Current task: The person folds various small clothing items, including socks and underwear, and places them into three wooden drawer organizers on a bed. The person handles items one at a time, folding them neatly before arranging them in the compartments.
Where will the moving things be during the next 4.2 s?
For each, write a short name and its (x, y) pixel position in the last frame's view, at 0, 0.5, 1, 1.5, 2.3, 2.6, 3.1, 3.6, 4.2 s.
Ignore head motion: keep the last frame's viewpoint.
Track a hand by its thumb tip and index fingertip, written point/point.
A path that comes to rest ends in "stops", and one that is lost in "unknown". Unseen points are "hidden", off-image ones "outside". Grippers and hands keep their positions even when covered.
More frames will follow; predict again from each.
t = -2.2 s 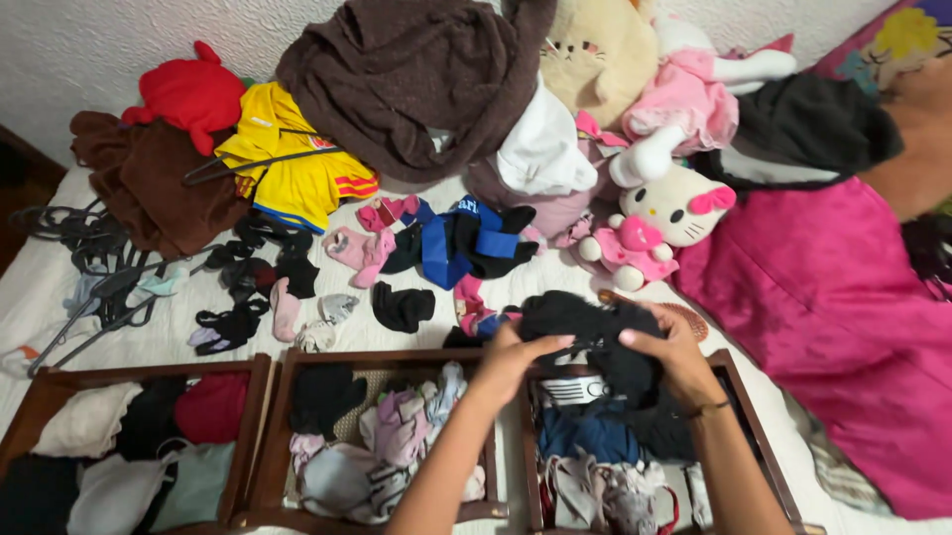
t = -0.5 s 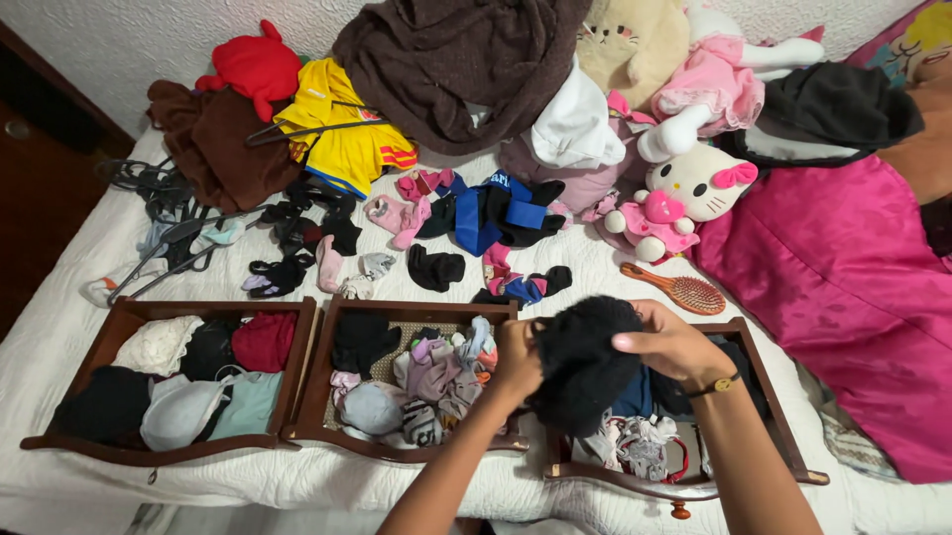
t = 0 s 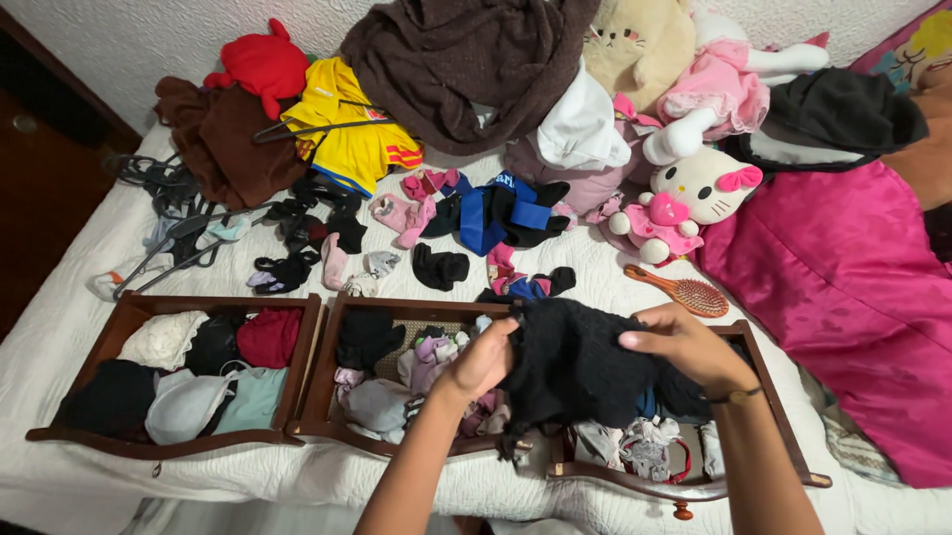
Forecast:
black lace bra: (580, 364) (580, 360) (585, 327) (576, 376) (573, 371) (557, 395) (435, 443) (268, 489) (238, 414)
left hand: (521, 318)/(549, 315) (562, 366)/(581, 304) (533, 352)/(535, 343) (534, 367)/(529, 328) (556, 368)/(544, 336) (554, 365)/(543, 347) (399, 418)/(392, 402) (179, 506)/(254, 462) (224, 428)/(235, 419)
right hand: (622, 340)/(646, 352) (598, 339)/(585, 291) (575, 346)/(577, 315) (579, 367)/(569, 322) (581, 358)/(577, 325) (571, 398)/(577, 291) (435, 414)/(440, 391) (265, 474)/(269, 469) (239, 395)/(250, 383)

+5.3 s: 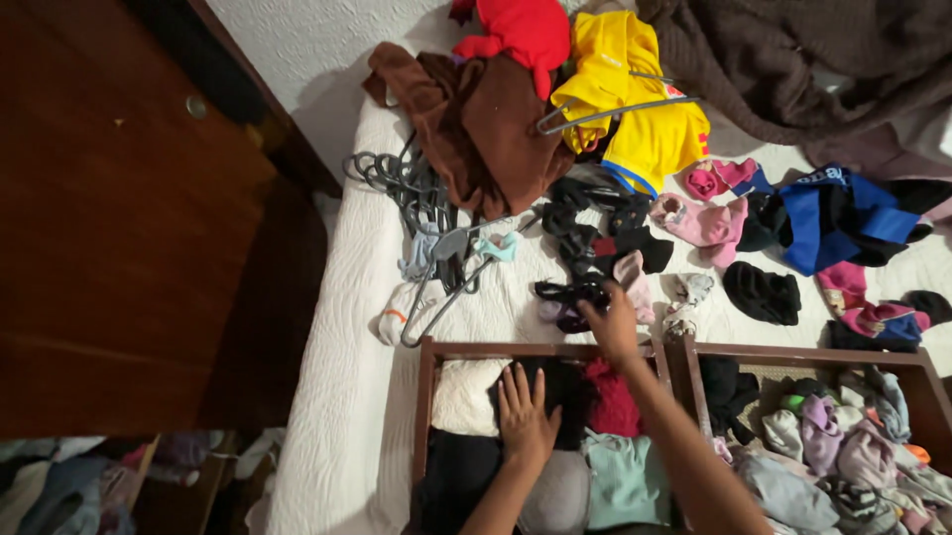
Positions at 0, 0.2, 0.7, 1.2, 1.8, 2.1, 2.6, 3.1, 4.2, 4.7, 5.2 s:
small black underwear: (576, 300) (577, 300) (711, 356) outside outside outside outside outside outside outside outside
left hand: (560, 409)/(540, 368) (560, 408)/(539, 369) (582, 395)/(557, 371) outside/(862, 497) outside outside outside outside outside outside outside
right hand: (581, 303)/(603, 284) (602, 295)/(607, 304) (746, 310)/(724, 299) outside outside outside outside outside outside outside outside

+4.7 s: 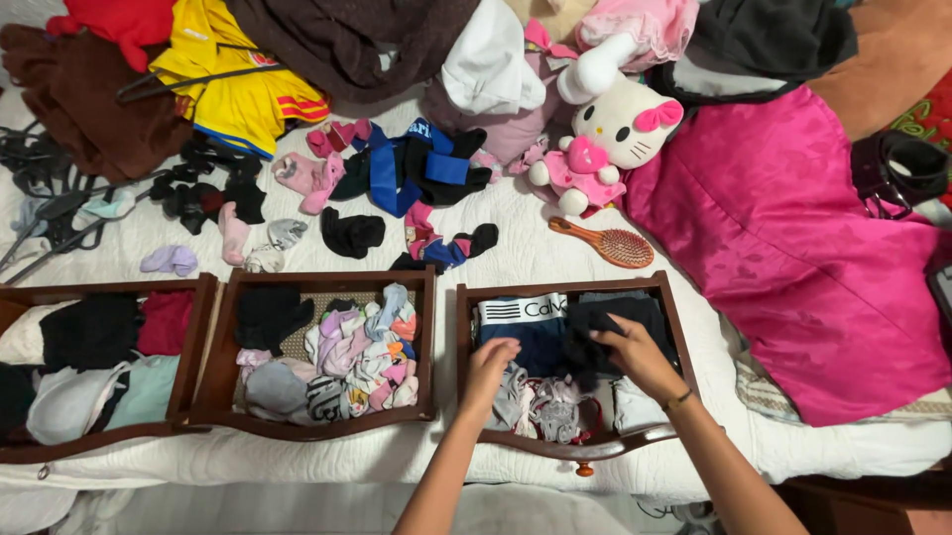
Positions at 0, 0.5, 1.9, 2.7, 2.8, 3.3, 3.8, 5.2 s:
small black underwear: (592, 339) (599, 379) (614, 418) (568, 397) stops
long black socks: (446, 166) (446, 166) (446, 166) (446, 166) (446, 166) (437, 169) (513, 144) (493, 206)
hot pink and navy sock: (431, 242) (431, 242) (431, 242) (431, 242) (431, 242) (431, 242) (431, 242) (425, 219)
left hand: (514, 345)/(517, 340) (582, 338)/(592, 354) (605, 442)/(598, 418) (533, 418)/(527, 403) (493, 392)/(489, 379) (348, 289)/(348, 287) (365, 208)/(351, 177) (353, 195)/(351, 195)
right hand: (591, 339)/(582, 319) (603, 382)/(592, 372) (620, 412)/(615, 410) (544, 385)/(545, 369) (507, 341)/(510, 328) (444, 177)/(449, 177) (535, 77)/(548, 62) (425, 213)/(417, 208)

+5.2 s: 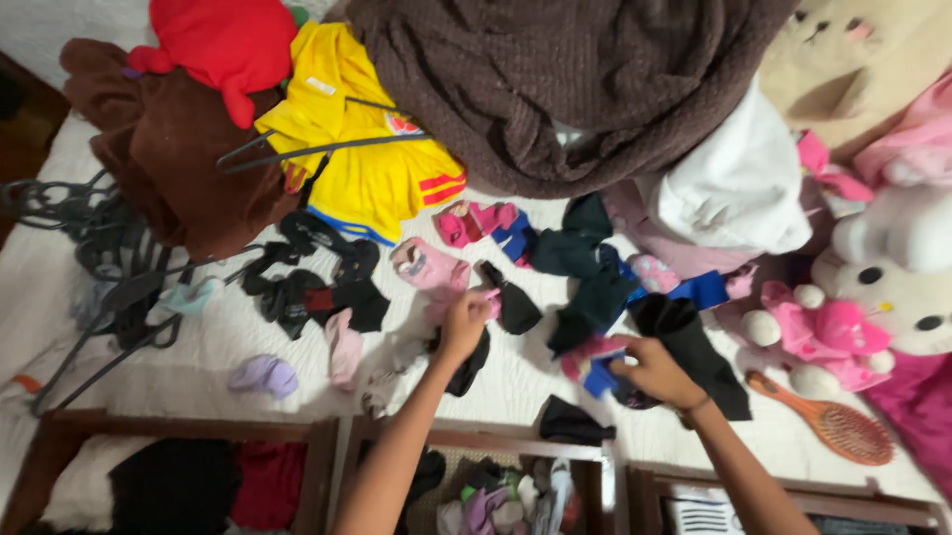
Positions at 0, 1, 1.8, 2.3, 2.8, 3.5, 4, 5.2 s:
hot pink and navy sock: (482, 224) (403, 384) outside outside outside outside outside outside
hot pink and navy sock: (598, 363) (614, 331) outside outside outside outside outside outside
left hand: (494, 303)/(489, 299) (377, 407)/(388, 379) outside outside outside outside outside outside
right hand: (608, 367)/(596, 356) (630, 343)/(621, 338) outside outside outside outside outside outside

